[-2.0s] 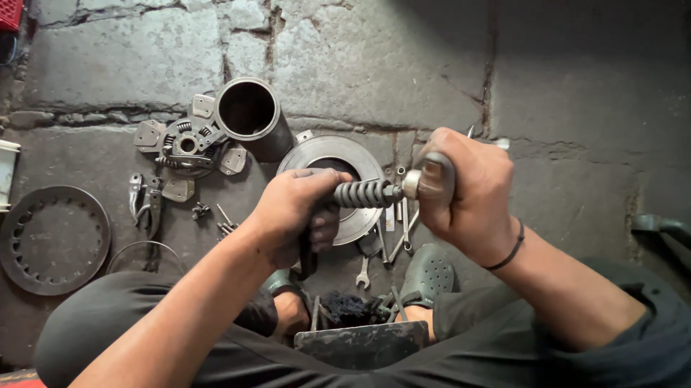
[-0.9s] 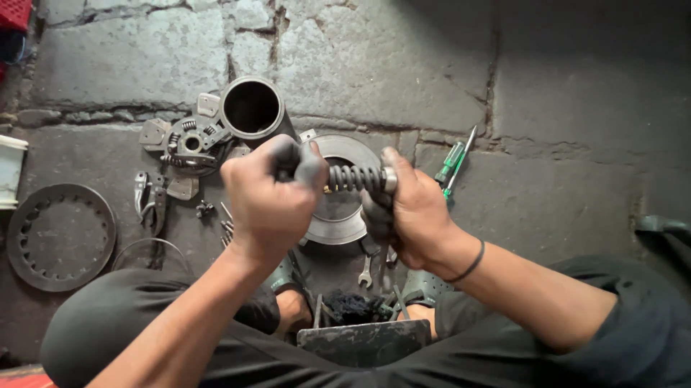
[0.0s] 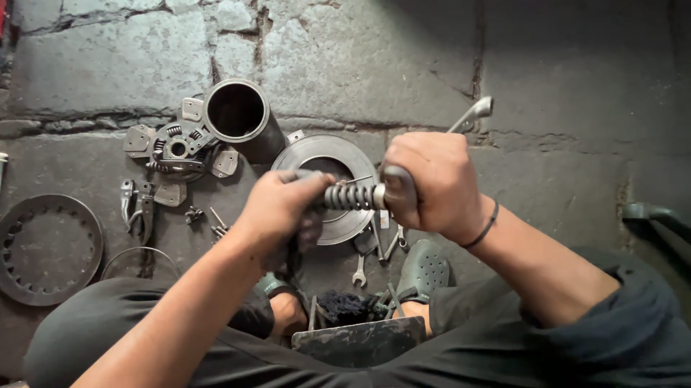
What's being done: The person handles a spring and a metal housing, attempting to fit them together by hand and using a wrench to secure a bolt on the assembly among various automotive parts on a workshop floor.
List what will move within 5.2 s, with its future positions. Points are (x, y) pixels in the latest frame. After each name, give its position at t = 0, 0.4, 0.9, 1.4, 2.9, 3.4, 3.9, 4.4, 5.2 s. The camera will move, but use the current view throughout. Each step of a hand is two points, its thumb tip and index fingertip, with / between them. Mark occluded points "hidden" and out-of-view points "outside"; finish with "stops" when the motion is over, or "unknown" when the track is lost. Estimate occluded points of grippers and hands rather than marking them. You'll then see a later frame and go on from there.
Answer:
coil spring and bolt assembly: (348, 197) (334, 182) (346, 190) (330, 166) (340, 181) (332, 189) (342, 184) (344, 190) (344, 199)
long steel ring wrench: (434, 148) (394, 188) (374, 263) (417, 173) (420, 167) (382, 210) (378, 231) (418, 177) (360, 265)
left hand: (326, 173)/(328, 193) (304, 159)/(309, 174) (314, 160)/(281, 185) (296, 139)/(301, 166) (315, 162)/(313, 185) (299, 153)/(298, 182) (305, 147)/(278, 179) (318, 167)/(322, 185) (313, 159)/(284, 184)
right hand: (386, 161)/(400, 171) (376, 141)/(378, 183) (362, 163)/(377, 213) (396, 126)/(395, 170) (385, 139)/(397, 166) (372, 149)/(364, 195) (368, 149)/(383, 207) (391, 148)/(396, 178) (358, 166)/(377, 223)

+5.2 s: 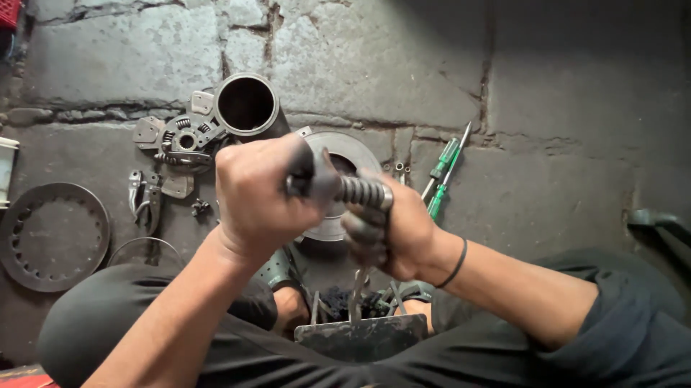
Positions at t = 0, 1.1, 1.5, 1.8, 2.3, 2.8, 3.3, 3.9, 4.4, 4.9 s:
coil spring and bolt assembly: (356, 191) (350, 184) (356, 205) (340, 171) (327, 151) (329, 153) (346, 159) (339, 167) (347, 153) (340, 151)
long steel ring wrench: (368, 259) (393, 206) (370, 237) (391, 213) (405, 205) (405, 222) (409, 235) (404, 182) (419, 161) (416, 211)
left hand: (328, 151)/(299, 175) (320, 151)/(313, 171) (324, 164)/(291, 188) (305, 133)/(293, 171) (280, 117)/(273, 163) (282, 119)/(268, 164) (310, 134)/(289, 171) (312, 155)/(313, 176) (317, 145)/(311, 169) (313, 128)/(288, 153)
right hand: (369, 161)/(387, 217) (384, 150)/(372, 174) (362, 166)/(361, 217) (394, 133)/(374, 183) (437, 120)/(411, 158) (401, 147)/(370, 176) (383, 154)/(364, 170) (362, 166)/(371, 158) (385, 151)/(389, 141) (388, 125)/(378, 164)

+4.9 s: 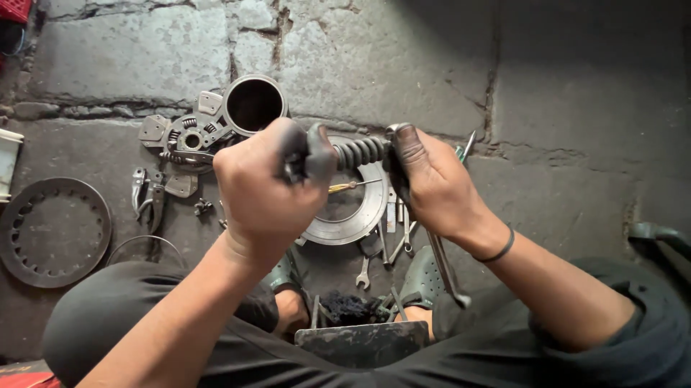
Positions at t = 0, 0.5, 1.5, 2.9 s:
coil spring and bolt assembly: (354, 153) (360, 164) (337, 146) (343, 156)
long steel ring wrench: (425, 216) (428, 250) (417, 189) (431, 166)
left hand: (328, 129)/(302, 154) (335, 142)/(308, 167) (304, 132)/(309, 155) (314, 145)/(322, 164)
right hand: (401, 129)/(388, 167) (394, 144)/(386, 183) (377, 153)/(384, 162) (383, 155)/(393, 151)

